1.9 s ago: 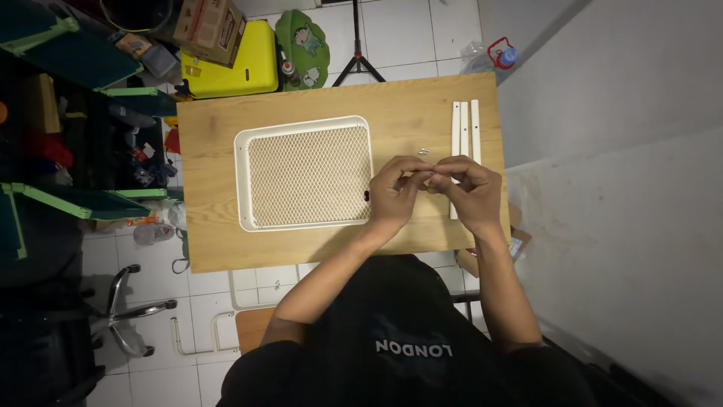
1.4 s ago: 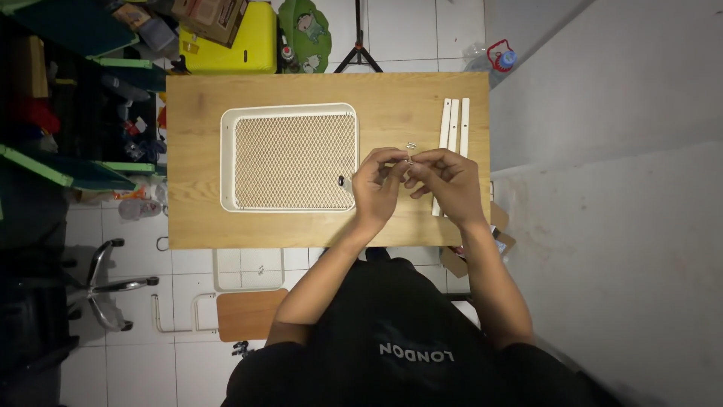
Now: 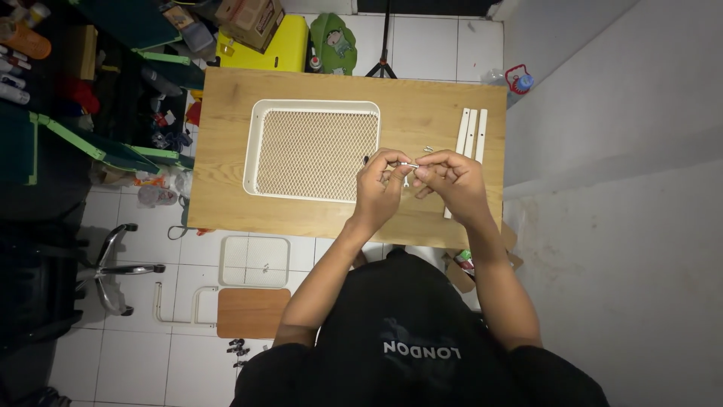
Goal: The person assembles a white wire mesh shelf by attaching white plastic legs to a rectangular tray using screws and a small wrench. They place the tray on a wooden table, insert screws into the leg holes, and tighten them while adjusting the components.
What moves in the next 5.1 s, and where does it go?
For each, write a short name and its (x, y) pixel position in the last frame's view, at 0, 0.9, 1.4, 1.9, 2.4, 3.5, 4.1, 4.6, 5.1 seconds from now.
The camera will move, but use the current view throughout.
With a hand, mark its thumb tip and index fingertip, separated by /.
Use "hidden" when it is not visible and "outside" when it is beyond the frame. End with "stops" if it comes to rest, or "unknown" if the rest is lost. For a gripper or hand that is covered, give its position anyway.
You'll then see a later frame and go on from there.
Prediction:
silver screw: (410, 165) (402, 150) (403, 148) (405, 149) (414, 148) (455, 162) hidden hidden hidden
small metal nut: (401, 164) (393, 149) (393, 147) (396, 149) (404, 148) (434, 159) hidden hidden hidden
left hand: (409, 164)/(406, 160) (400, 148)/(398, 145) (397, 145)/(398, 140) (396, 146)/(400, 142) (406, 145)/(408, 141) (436, 160)/(433, 155) (427, 175)/(427, 174) (425, 178)/(426, 171) (430, 174)/(432, 167)
right hand: (421, 170)/(418, 161) (413, 155)/(412, 150) (415, 146)/(412, 143) (417, 147)/(414, 144) (423, 150)/(420, 144) (449, 160)/(448, 159) (435, 175)/(439, 176) (447, 170)/(452, 173) (443, 189)/(460, 185)

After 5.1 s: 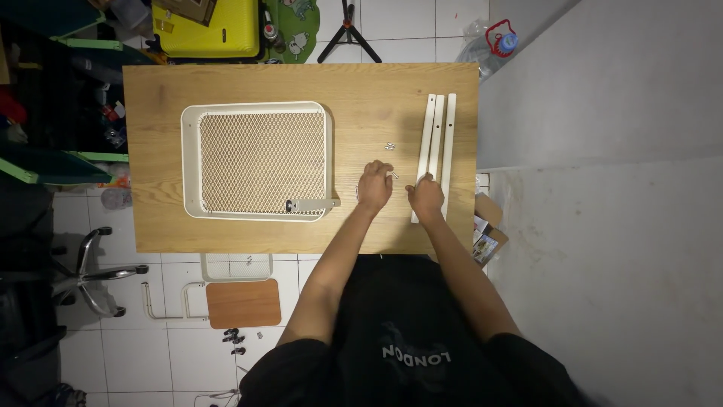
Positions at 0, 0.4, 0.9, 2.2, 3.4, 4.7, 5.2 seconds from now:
white shelf leg: (424, 158) (421, 159) (422, 117) (305, 70) (303, 127) (330, 101) (361, 98)
silver screw: hidden hidden hidden (365, 164) (341, 182) hidden hidden
left hand: (390, 177)/(391, 169) (396, 187)/(398, 183) (404, 192)/(410, 185) (344, 187)/(339, 152) (330, 215)/(326, 179) (352, 184)/(348, 154) (350, 176)/(358, 177)
right hand: (407, 188)/(425, 182) (406, 186)/(421, 184) (401, 164)/(412, 165) (374, 169)/(371, 166) (345, 186)/(341, 177) (356, 157)/(357, 153) (378, 154)/(371, 149)

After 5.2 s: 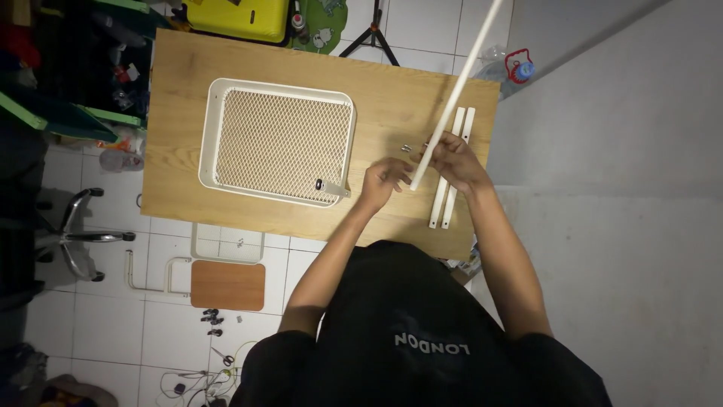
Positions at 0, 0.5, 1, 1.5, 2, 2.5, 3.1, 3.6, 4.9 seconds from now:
white shelf leg: (458, 90) (443, 93) (437, 79) (406, 66) (391, 74) (374, 58) (393, 65) (377, 64) (372, 65)
left hand: (401, 167)/(407, 169) (394, 169)/(396, 167) (399, 170)/(406, 164) (383, 214)/(392, 208) (339, 140)/(342, 133) (367, 102)/(373, 97) (362, 105)/(363, 103) stops
right hand: (436, 148)/(429, 143) (429, 158)/(421, 154) (425, 151)/(414, 144) (407, 144)/(393, 137) (394, 132)/(391, 133) (377, 122)/(383, 116) (375, 118)/(379, 112) (374, 113)/(377, 105) (368, 113)/(374, 100)

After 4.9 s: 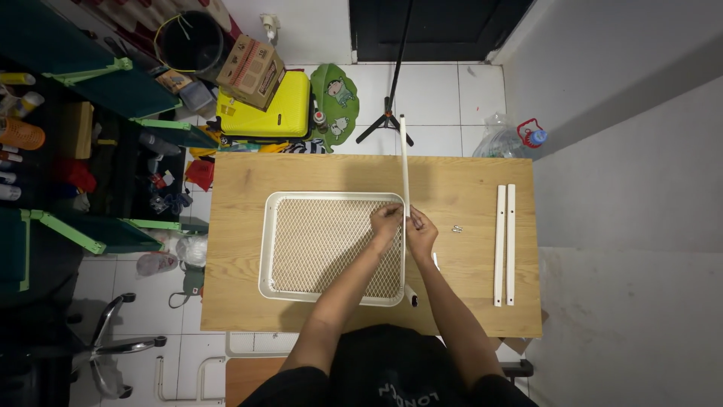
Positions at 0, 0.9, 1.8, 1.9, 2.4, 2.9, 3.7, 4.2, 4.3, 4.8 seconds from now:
white shelf leg: (406, 172) (402, 171) (401, 181) (401, 183) (409, 223) (404, 183) (403, 189) (401, 183) stops

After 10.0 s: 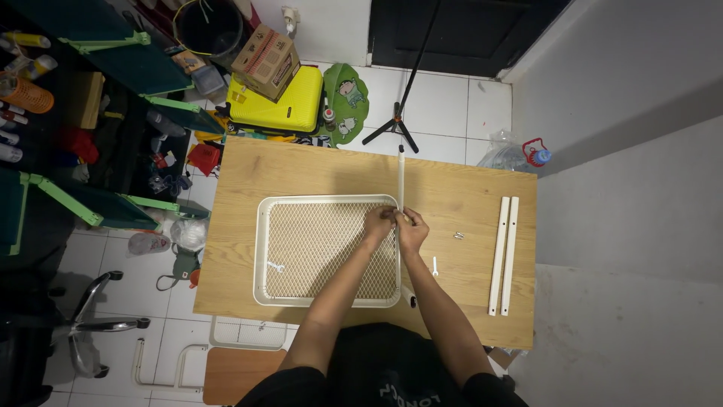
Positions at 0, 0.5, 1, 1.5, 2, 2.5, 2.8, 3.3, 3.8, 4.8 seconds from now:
white shelf leg: (401, 182) (400, 183) (402, 184) (394, 166) (397, 164) (403, 186) (403, 188) (406, 198) stops

